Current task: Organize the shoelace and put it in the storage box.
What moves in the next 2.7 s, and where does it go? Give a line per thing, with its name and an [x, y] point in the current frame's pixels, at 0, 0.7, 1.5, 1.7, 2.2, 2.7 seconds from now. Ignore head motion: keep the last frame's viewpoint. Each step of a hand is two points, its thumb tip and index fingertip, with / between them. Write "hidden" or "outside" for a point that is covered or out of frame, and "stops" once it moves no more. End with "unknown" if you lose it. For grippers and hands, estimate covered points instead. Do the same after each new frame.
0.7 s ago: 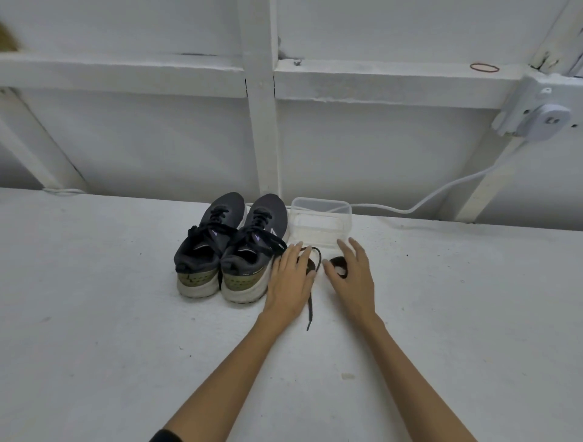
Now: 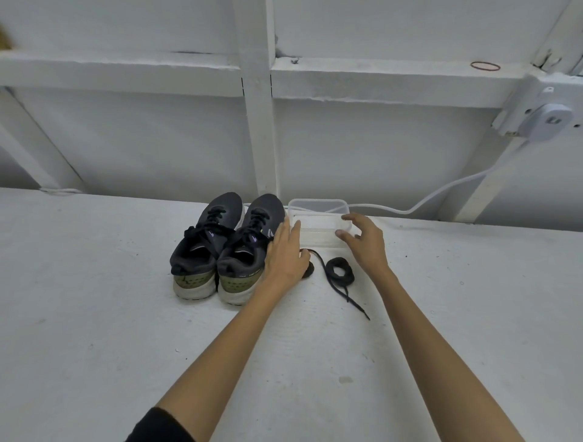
coiled black shoelace: [308, 269] [302, 265] [294, 269] [297, 268] [304, 268] [306, 255]
left hand: [302, 247]/[295, 218] [299, 286]/[306, 266] [285, 288]/[277, 249] [292, 286]/[282, 250] [300, 286]/[300, 258] [303, 280]/[300, 248]
right hand: [337, 231]/[341, 220] [341, 300]/[343, 305] [283, 262]/[286, 264] [286, 252]/[290, 256] [308, 260]/[301, 261] [342, 252]/[344, 230]

